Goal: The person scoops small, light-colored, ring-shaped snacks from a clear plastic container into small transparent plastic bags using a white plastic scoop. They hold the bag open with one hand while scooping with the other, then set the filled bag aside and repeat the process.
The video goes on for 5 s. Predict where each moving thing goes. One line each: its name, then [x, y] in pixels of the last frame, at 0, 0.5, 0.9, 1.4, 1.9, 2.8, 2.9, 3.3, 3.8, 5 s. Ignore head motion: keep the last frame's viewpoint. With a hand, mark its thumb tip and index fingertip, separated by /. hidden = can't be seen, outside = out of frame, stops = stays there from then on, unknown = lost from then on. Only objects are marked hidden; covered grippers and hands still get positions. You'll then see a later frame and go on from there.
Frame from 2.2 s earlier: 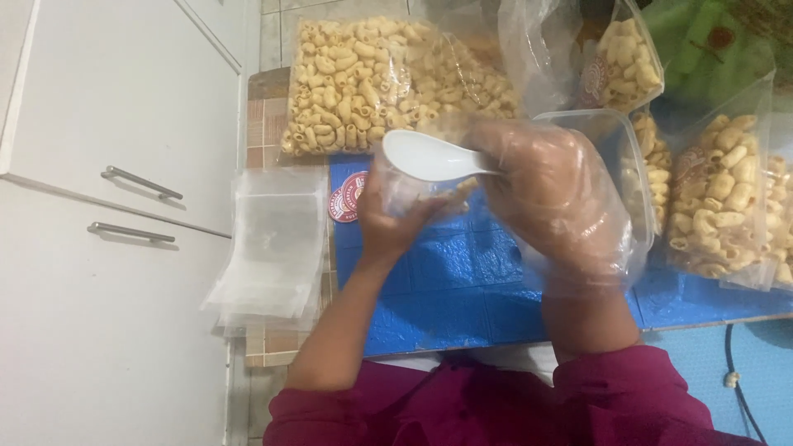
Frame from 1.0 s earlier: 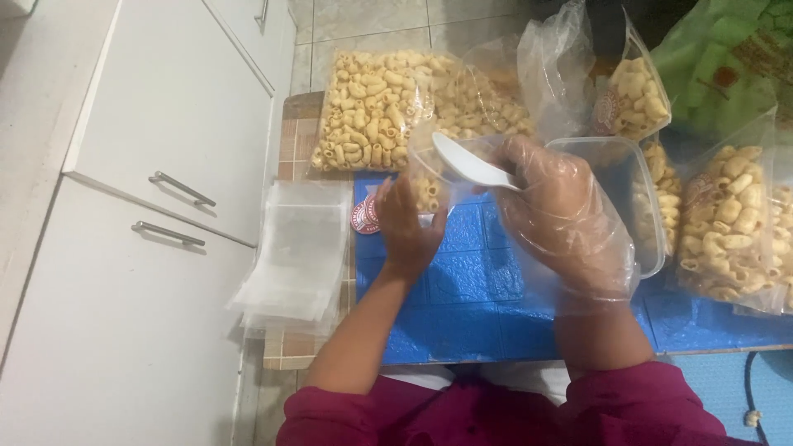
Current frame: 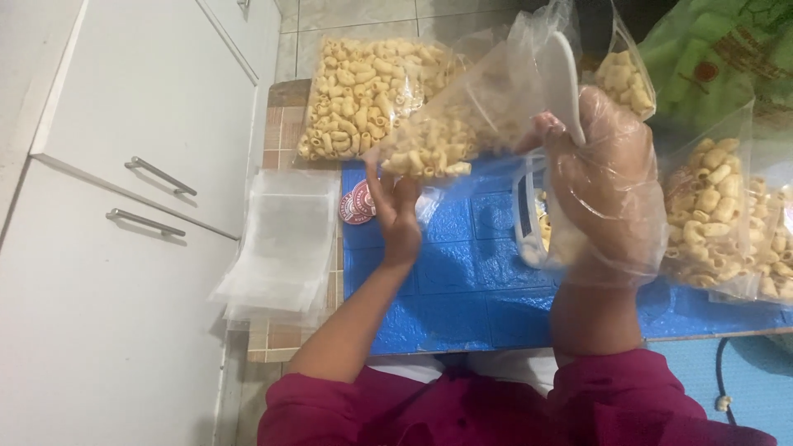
white plastic scoop: [565, 87] [510, 112] [519, 108] [530, 103] [529, 108] [581, 87] [570, 96] [526, 102] [585, 91] [503, 145]
small clear snack bag: [452, 130] [441, 135] [442, 132] [446, 128] [454, 125] [476, 131] [468, 134] [450, 140] [476, 124] [451, 180]
left hand: [406, 177]/[373, 153] [410, 169]/[377, 158] [371, 172]/[394, 179] [401, 168]/[394, 166] [418, 182]/[406, 151] [388, 168]/[409, 145] [403, 175]/[400, 148] [390, 177]/[387, 165] [417, 174]/[436, 166] [479, 226]/[402, 168]
right hand: [549, 117]/[539, 132] [510, 134]/[531, 153] [531, 128]/[539, 148] [533, 126]/[547, 145] [547, 129]/[554, 146] [576, 109]/[568, 115] [567, 116]/[564, 118] [548, 125]/[548, 145] [586, 124]/[571, 127] [520, 164]/[498, 160]

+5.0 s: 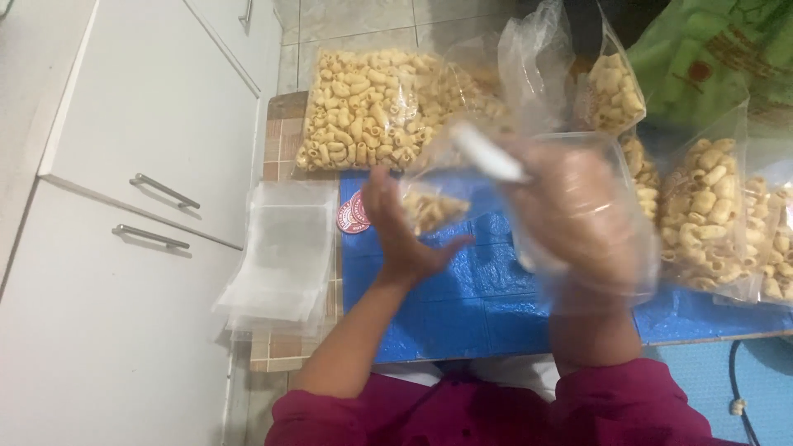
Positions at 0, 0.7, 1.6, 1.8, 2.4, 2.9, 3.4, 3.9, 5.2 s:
white plastic scoop: [486, 152] [404, 208] [563, 174] [556, 186] [537, 215] [576, 192] [550, 172] [593, 148] [579, 199]
small clear snack bag: [436, 188] [425, 201] [458, 211] [461, 214] [467, 223] [470, 219] [469, 214] [468, 214] [474, 218]
left hand: [467, 232]/[387, 178] [447, 214]/[406, 197] [475, 233]/[424, 191] [476, 239]/[428, 193] [484, 251]/[443, 193] [479, 247]/[455, 193] [480, 245]/[448, 187] [478, 245]/[443, 178] [482, 248]/[447, 185]
right hand: [502, 170]/[481, 167] [439, 225]/[436, 217] [582, 172]/[588, 208] [611, 187]/[611, 173] [563, 209]/[573, 227] [623, 166]/[604, 173] [620, 143]/[582, 149] [592, 123]/[593, 165] [618, 166]/[593, 177]

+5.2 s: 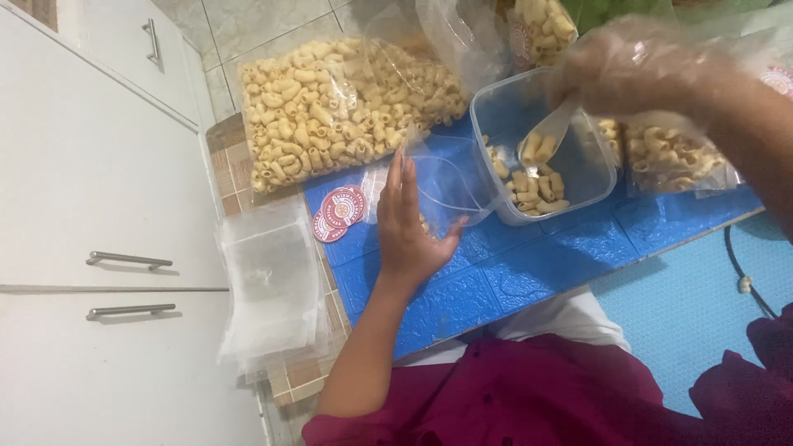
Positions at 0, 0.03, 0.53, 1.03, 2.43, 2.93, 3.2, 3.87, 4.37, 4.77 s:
white plastic scoop: [545, 136] [546, 132] [482, 125] [539, 95] [539, 154] [505, 119] [459, 145] [526, 164] [527, 191] [545, 147]
right hand: [573, 91]/[552, 110] [573, 86]/[555, 106] [563, 66]/[504, 83] [550, 26]/[543, 91] [568, 115]/[556, 137] [587, 65]/[518, 76] [516, 104]/[491, 107] [546, 126]/[547, 127] [530, 162]/[528, 180] [556, 107]/[556, 129]

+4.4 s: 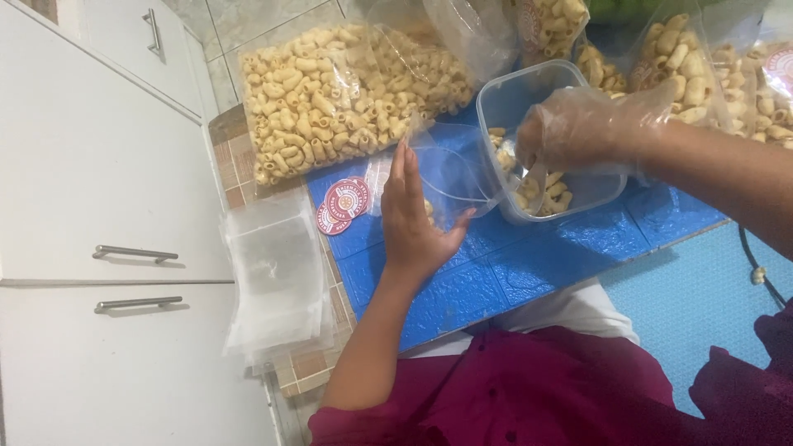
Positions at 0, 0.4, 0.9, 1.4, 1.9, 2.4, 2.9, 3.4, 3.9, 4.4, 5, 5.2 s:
white plastic scoop: [534, 180] [553, 134] [503, 105] [544, 77] [500, 131] [519, 170] [541, 142] [515, 88] [509, 78] [529, 151] [532, 183] [529, 174]
right hand: [536, 150]/[535, 169] [565, 91]/[564, 114] [552, 60]/[522, 84] [592, 56]/[628, 64] [527, 144]/[539, 161] [530, 160]/[549, 178] [561, 109]/[543, 124] [559, 57]/[532, 76] [543, 47]/[534, 70] [594, 110]/[587, 129] [538, 160]/[538, 176] [543, 149]/[527, 156]

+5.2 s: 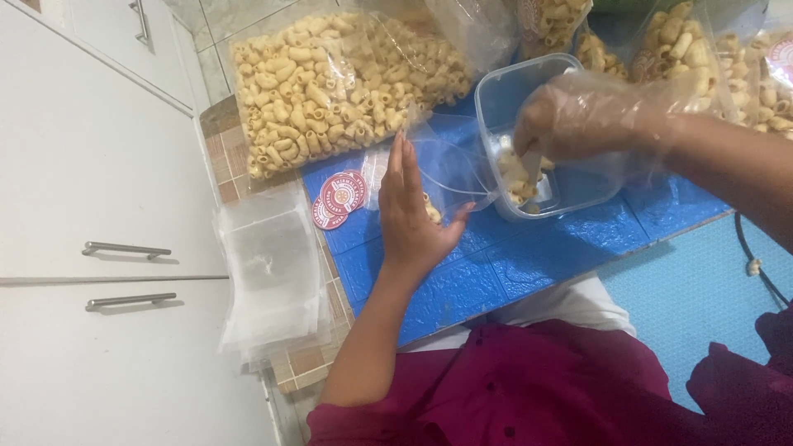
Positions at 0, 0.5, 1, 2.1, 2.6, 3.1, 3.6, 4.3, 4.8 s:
white plastic scoop: [525, 168] [560, 89] [463, 122] [515, 174] [528, 171] [545, 81] [477, 83] [527, 173] [511, 190]
right hand: [540, 142]/[523, 150] [593, 49]/[568, 54] [486, 83]/[498, 83] [526, 172]/[546, 174] [536, 137]/[525, 147] [626, 47]/[606, 61] [452, 71]/[528, 29] [540, 142]/[555, 159] [523, 159]/[526, 170]

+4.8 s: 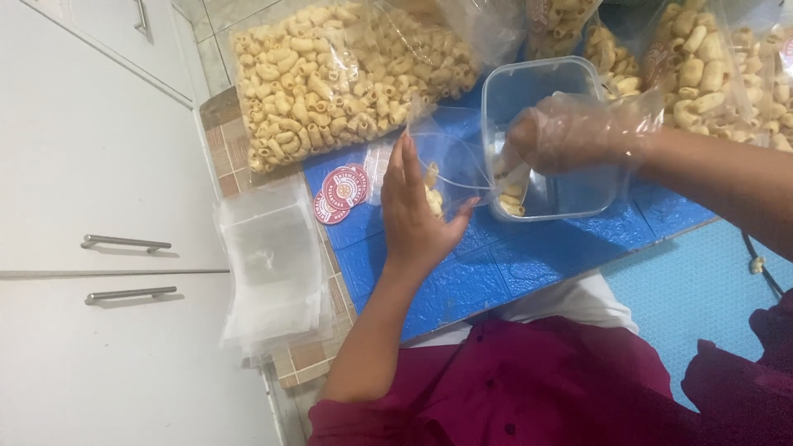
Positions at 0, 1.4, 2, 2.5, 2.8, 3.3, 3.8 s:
white plastic scoop: [514, 183] [541, 85] [512, 171] [519, 188] [524, 180] [563, 86] [512, 85]
right hand: [527, 152]/[530, 163] [538, 60]/[544, 82] [534, 151]/[545, 148] [536, 170]/[538, 176] [533, 146]/[528, 160] [585, 63]/[567, 89] [624, 59]/[569, 57]

